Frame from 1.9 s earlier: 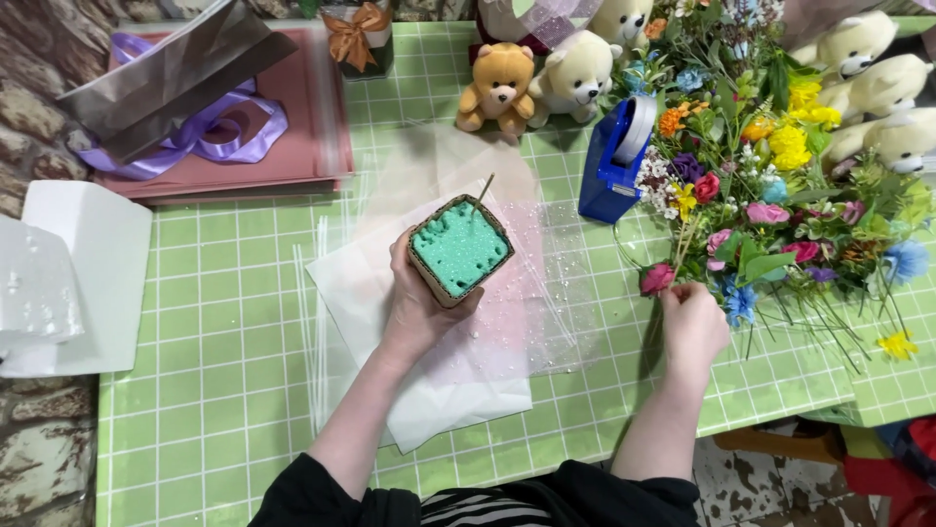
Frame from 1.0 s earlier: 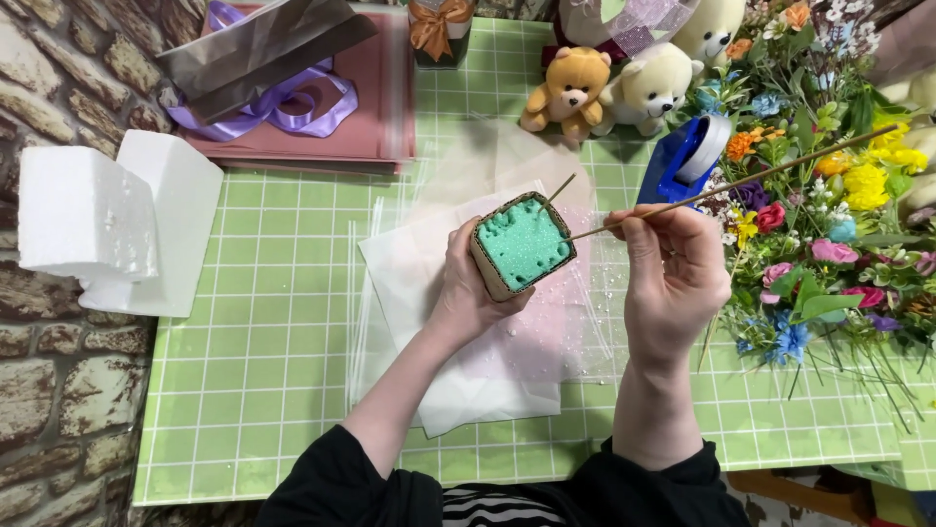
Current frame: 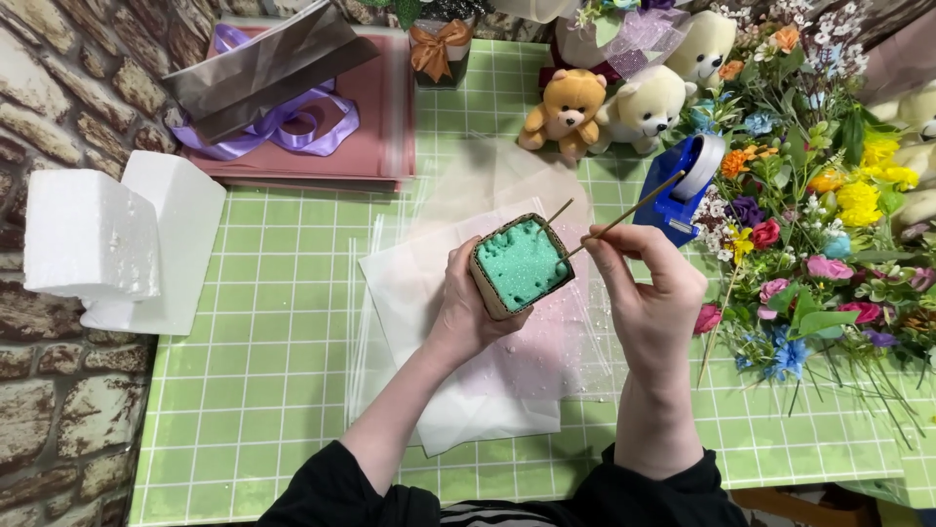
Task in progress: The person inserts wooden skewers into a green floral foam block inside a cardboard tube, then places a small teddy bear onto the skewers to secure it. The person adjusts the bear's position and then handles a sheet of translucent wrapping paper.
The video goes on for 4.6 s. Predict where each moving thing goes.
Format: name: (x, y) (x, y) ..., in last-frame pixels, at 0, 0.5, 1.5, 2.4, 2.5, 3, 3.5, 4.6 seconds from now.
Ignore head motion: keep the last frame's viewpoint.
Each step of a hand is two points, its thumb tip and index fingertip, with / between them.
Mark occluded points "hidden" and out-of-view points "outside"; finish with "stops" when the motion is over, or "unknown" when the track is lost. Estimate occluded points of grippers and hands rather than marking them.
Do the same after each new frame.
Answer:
cardboard tube with green floral foam: (521, 265) (519, 268) (521, 268) (522, 265) (521, 266) (519, 265) (521, 267) (519, 240)
wooden skewer: (559, 212) (557, 216) (560, 215) (558, 208) (556, 210) (558, 210) (558, 211) (588, 169)
wooden skewer: (624, 215) (596, 234) (584, 247) (585, 241) (586, 240) (585, 245) (581, 245) (551, 171)
left hand: (530, 308)/(477, 238) (529, 309)/(476, 241) (531, 309)/(480, 240) (529, 309)/(479, 238) (529, 309)/(479, 237) (529, 309)/(479, 238) (530, 309)/(481, 237) (478, 222)/(485, 171)
right hand: (590, 233)/(592, 230) (567, 253)/(567, 255) (550, 219)/(552, 212) (565, 217)/(559, 212) (598, 226)/(585, 221) (567, 252)/(567, 250) (585, 235)/(568, 239) (521, 288)/(569, 217)

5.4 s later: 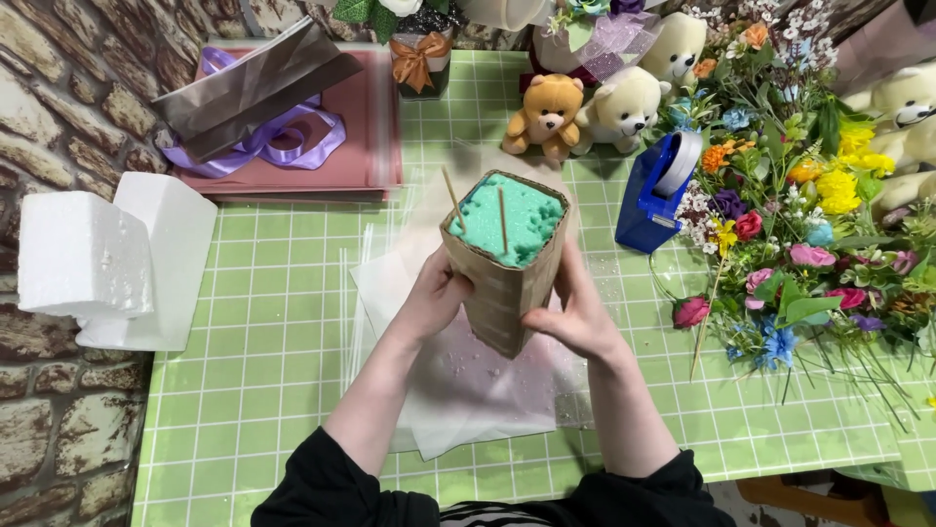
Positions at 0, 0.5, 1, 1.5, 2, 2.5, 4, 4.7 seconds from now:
cardboard tube with green floral foam: (506, 261) (508, 238) (510, 246) (504, 249) (513, 251) (510, 248) stops
wooden skewer: (502, 220) (463, 194) (490, 194) (485, 194) (499, 197) stops
wooden skewer: (453, 198) (495, 159) (527, 182) (523, 182) (582, 162) (645, 209) (513, 261) (509, 259)
left hand: (467, 287)/(487, 257) (542, 301)/(456, 195) (522, 298)/(482, 198) (517, 302)/(477, 208) (520, 305)/(483, 212) (521, 301)/(477, 208) (520, 307)/(485, 214) (519, 305)/(485, 212)
right hand: (507, 322)/(544, 211) (485, 292)/(571, 237) (605, 255)/(604, 237) (514, 202)/(516, 191) (590, 149)/(579, 150) (654, 195)/(665, 194) (510, 255)/(511, 263) (509, 257)/(507, 255)

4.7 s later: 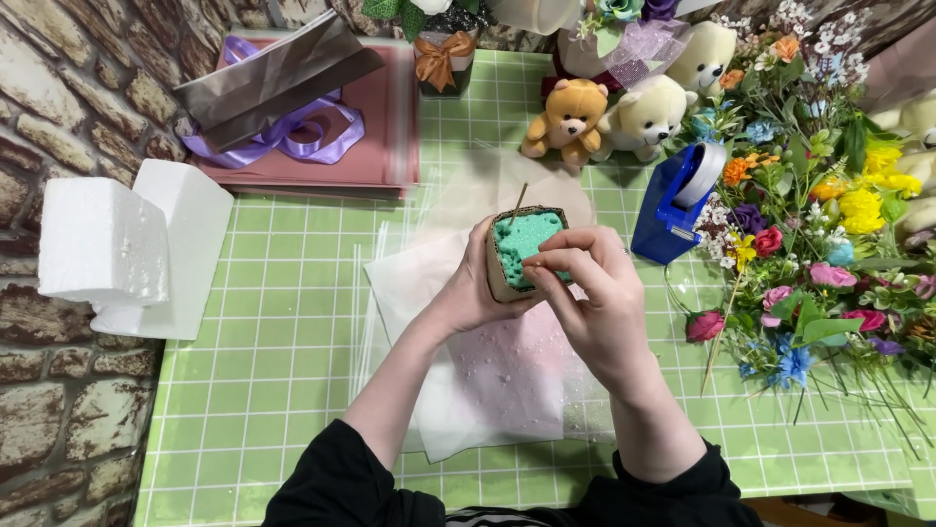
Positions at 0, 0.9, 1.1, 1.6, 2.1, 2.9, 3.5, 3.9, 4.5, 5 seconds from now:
wooden skewer: (519, 199) (518, 200) (522, 195) (514, 196) (720, 186) (699, 227) (643, 241) (609, 246) (577, 260) (574, 266)
right hand: (532, 264)/(531, 263) (522, 190)/(524, 199) (511, 209)/(521, 203) (507, 203)/(510, 208) (824, 161)/(802, 166) (722, 215)/(722, 227) (647, 240)/(642, 243) (608, 246)/(600, 252) (570, 258)/(568, 257) (595, 246)/(590, 252)

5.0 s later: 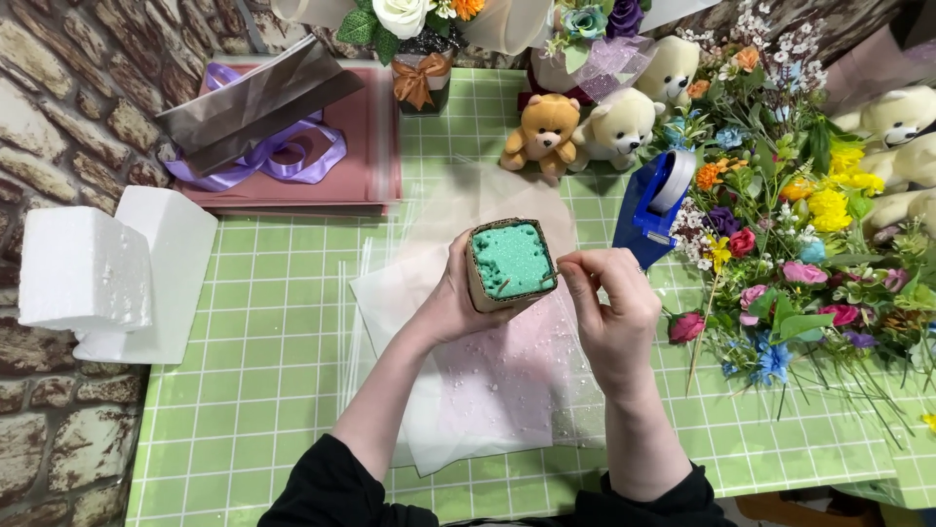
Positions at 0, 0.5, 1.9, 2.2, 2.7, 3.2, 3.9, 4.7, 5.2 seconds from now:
wooden skewer: (698, 347) (698, 347) (730, 317) (666, 226) (595, 153) (553, 160) (533, 179) (522, 191) (518, 206)
right hand: (565, 257)/(561, 264) (560, 266)/(545, 263) (737, 320)/(736, 322) (677, 215)/(688, 211) (549, 191)/(548, 187) (531, 193)/(529, 192) (550, 174)/(565, 126) (546, 184)/(540, 141) (582, 203)/(531, 180)

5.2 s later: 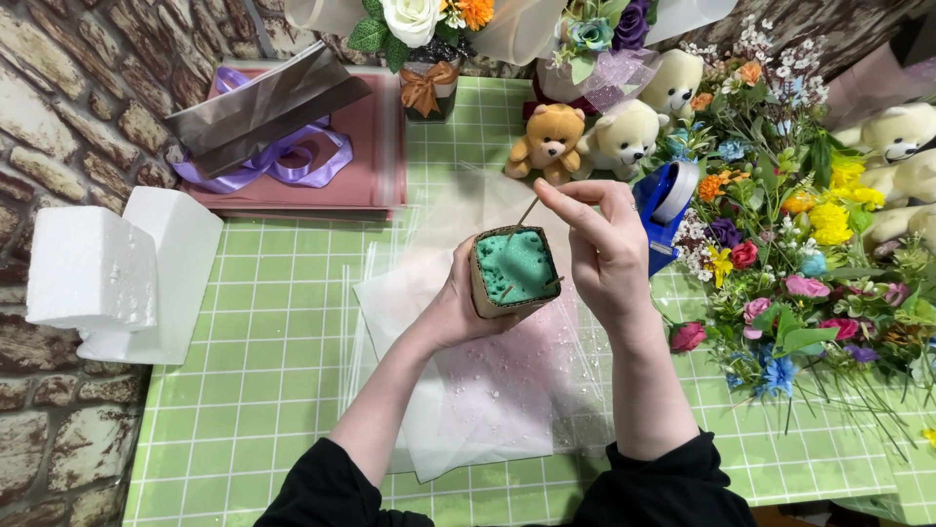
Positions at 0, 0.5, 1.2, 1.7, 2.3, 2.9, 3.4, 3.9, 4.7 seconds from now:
cardboard tube with green floral foam: (513, 271) (513, 271) (512, 274) (513, 276) (514, 274) (513, 286) stops
small orange teddy bear: (548, 142) (548, 142) (548, 142) (548, 145) (622, 168) (575, 232) (573, 226) (573, 217) (545, 234)
right hand: (588, 212)/(538, 188) (576, 226)/(524, 209) (587, 192)/(594, 168) (559, 171)/(576, 165) (657, 202)/(675, 199) (617, 247)/(630, 236) (548, 258)/(634, 193) (568, 251)/(591, 223) (569, 256)/(575, 232)

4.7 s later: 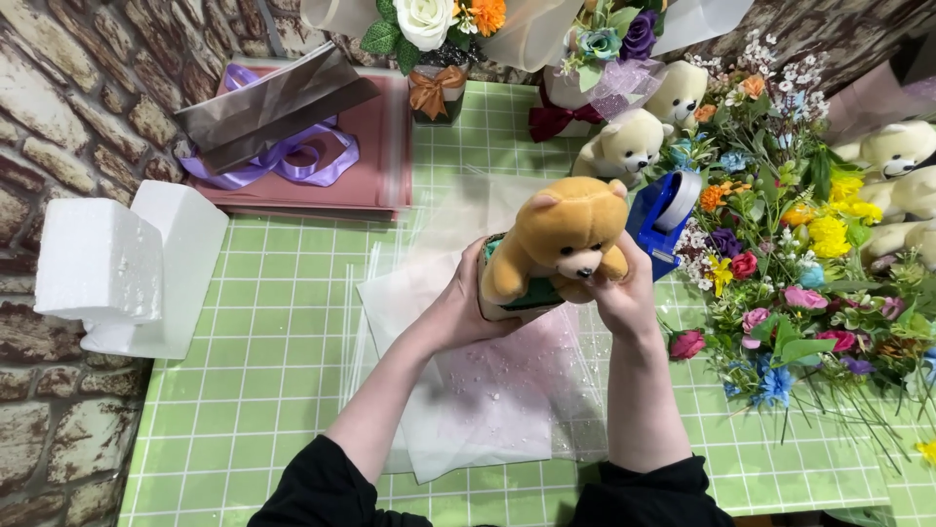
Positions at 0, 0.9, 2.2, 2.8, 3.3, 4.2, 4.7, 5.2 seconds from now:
cardboard tube with green floral foam: (515, 293) (516, 294) (516, 294) (531, 339) (580, 301) (567, 310) (548, 320) (471, 289)
wooden skewer: hidden hidden hidden hidden (527, 276) (514, 290) hidden hidden
small orange teddy bear: (560, 239) (555, 235) (556, 237) (541, 226) (485, 266) (486, 279) (518, 239) (490, 184)
left hand: (523, 330)/(496, 236) (530, 327)/(498, 231) (527, 328)/(498, 234) (509, 341)/(522, 266) (414, 255)/(432, 207) (499, 276)/(492, 282) (468, 333)/(424, 170) (480, 284)/(450, 168)
right hand: (575, 261)/(582, 237) (601, 280)/(632, 254) (566, 287)/(590, 257) (531, 385)/(554, 287) (586, 346)/(615, 272) (573, 357)/(601, 286) (513, 358)/(575, 275) (485, 317)/(532, 239)

